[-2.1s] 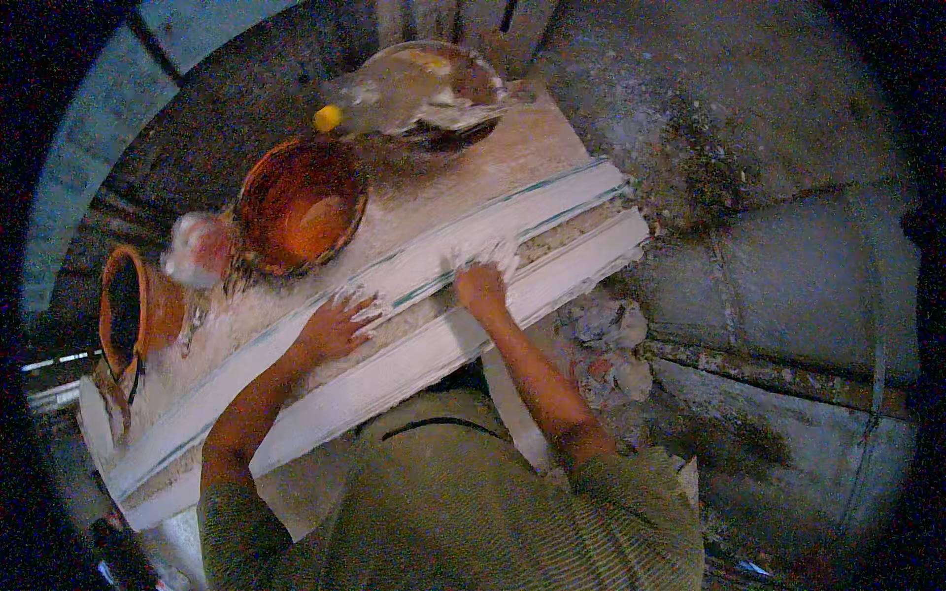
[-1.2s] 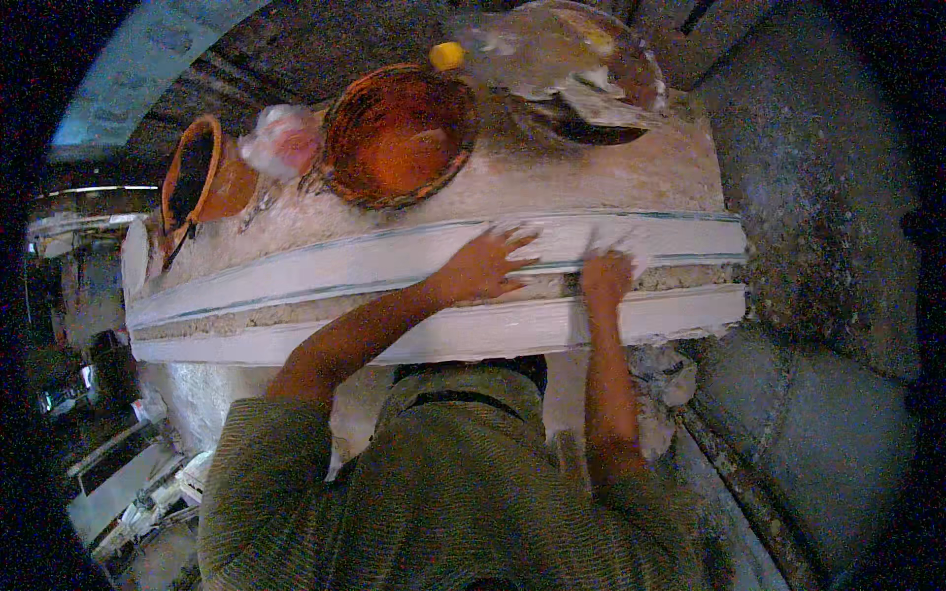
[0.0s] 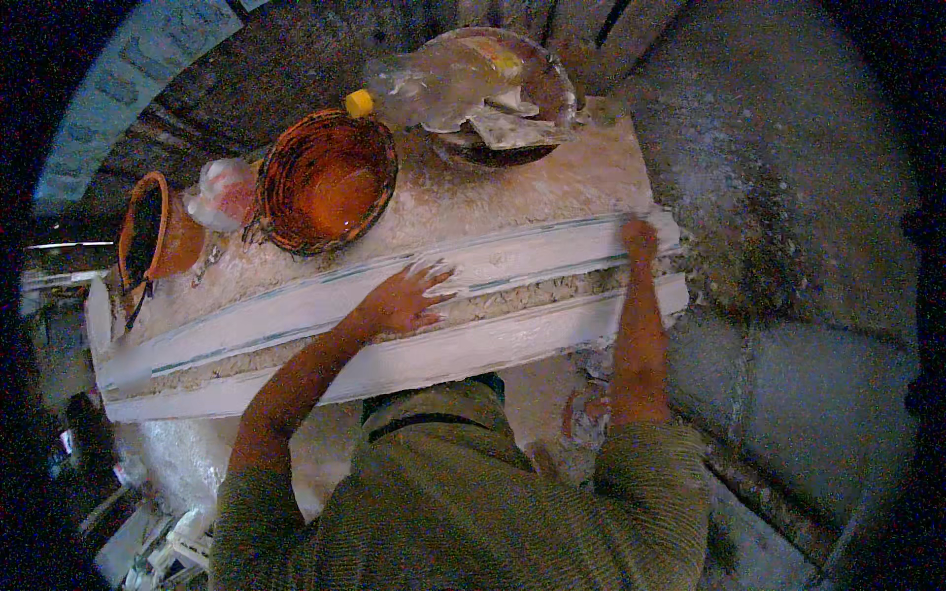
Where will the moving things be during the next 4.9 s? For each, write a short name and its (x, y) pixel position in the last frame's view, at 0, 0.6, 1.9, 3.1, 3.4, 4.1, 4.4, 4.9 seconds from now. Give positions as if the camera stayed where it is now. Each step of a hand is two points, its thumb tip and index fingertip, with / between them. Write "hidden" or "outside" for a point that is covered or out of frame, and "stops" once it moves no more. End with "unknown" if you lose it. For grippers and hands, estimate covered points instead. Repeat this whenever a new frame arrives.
plaster-coated orange bucket: (100, 313) (100, 313) (100, 313) (100, 313) (100, 313) (162, 267) (133, 288) (107, 315)
left hand: (438, 321)/(452, 293) (402, 334)/(379, 307) (186, 427)/(177, 416) (122, 428)/(122, 419) (110, 409)/(112, 401) (103, 349)/(106, 336) (117, 287)/(125, 278) (115, 312)/(115, 296)
right hand: (616, 225)/(624, 228) (559, 279)/(568, 258) (191, 328)/(191, 316) (112, 376)/(115, 366) (104, 344)/(102, 333) (175, 286)/(178, 276) (160, 282)/(164, 269) (153, 293)/(154, 283)

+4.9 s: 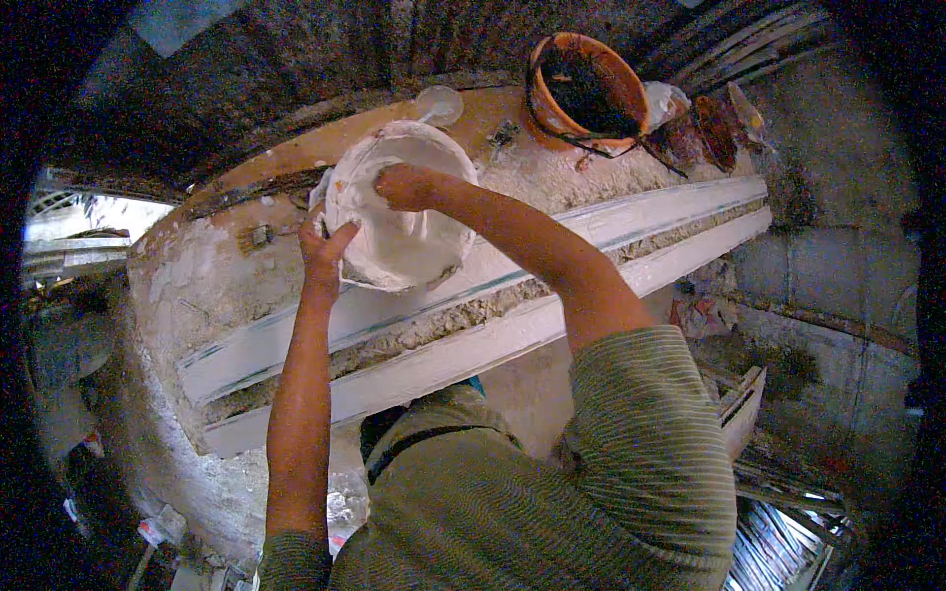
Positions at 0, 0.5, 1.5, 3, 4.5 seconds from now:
plaster-coated orange bucket: (401, 205) (416, 218) (264, 538) (242, 513) (274, 466)
left hand: (355, 222)/(343, 194) (356, 261)/(340, 228) (292, 581)/(281, 581) (258, 552)/(235, 538) (279, 494)/(241, 463)
right hand: (387, 211)/(385, 196) (394, 208)/(364, 203) (348, 364)/(341, 362) (301, 443)/(298, 438) (368, 370)/(359, 344)

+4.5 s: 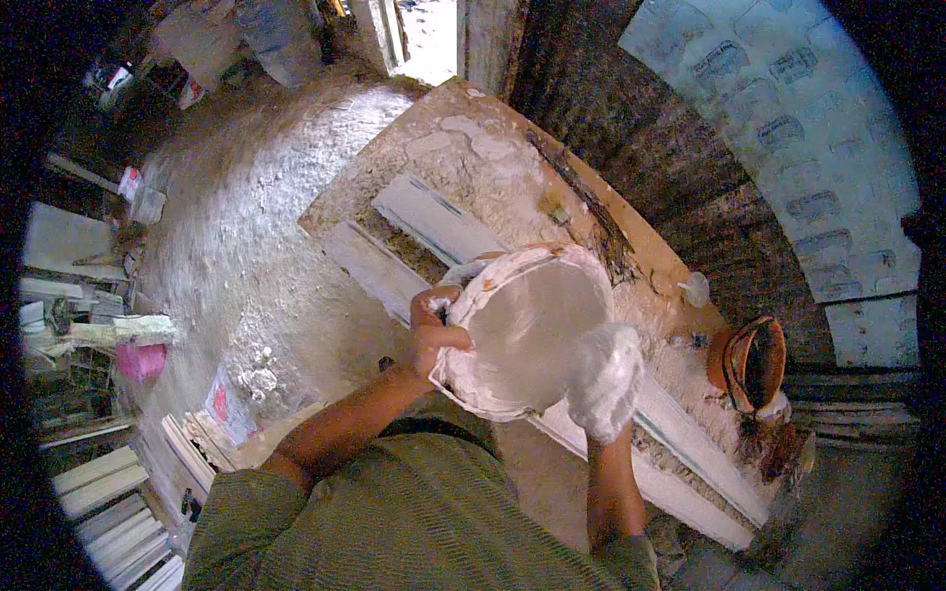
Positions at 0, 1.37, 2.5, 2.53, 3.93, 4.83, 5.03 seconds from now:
plaster-coated orange bucket: (526, 331) (274, 319) (334, 300) (332, 301) (338, 381) (515, 520) (558, 531)
left hand: (463, 343)/(448, 290) (231, 366)/(241, 361) (323, 367)/(290, 340) (322, 369)/(289, 342) (286, 434)/(280, 421) (486, 571)/(471, 558) (539, 580)/(523, 569)
right hand: (598, 361)/(602, 344) (408, 200)/(417, 188) (321, 337)/(323, 328) (311, 341)/(312, 334) (611, 309)/(597, 309) (709, 409)/(705, 408) (740, 459)/(737, 463)

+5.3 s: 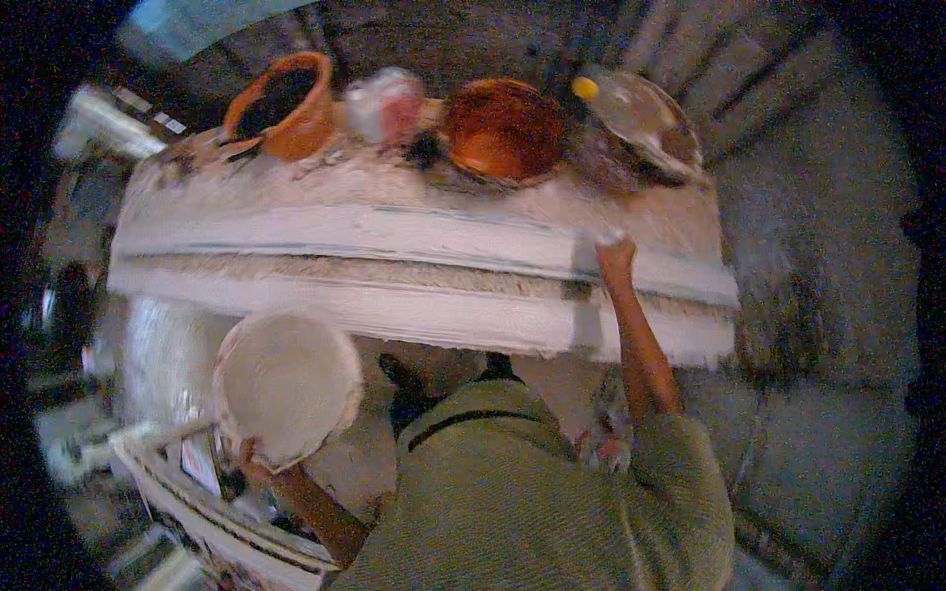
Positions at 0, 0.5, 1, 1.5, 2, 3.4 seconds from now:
plaster-coated orange bucket: (287, 387) (378, 317) (355, 290) (371, 266) (387, 277) (297, 397)
left hand: (253, 456)/(247, 443) (328, 384)/(331, 369) (346, 346)/(322, 319) (370, 303)/(347, 295) (373, 316)/(355, 296) (294, 437)/(286, 438)
right hand: (600, 244)/(607, 241) (524, 266)/(521, 248) (445, 217)/(437, 203) (484, 263)/(477, 265) (426, 225)/(423, 218) (419, 261)/(417, 256)

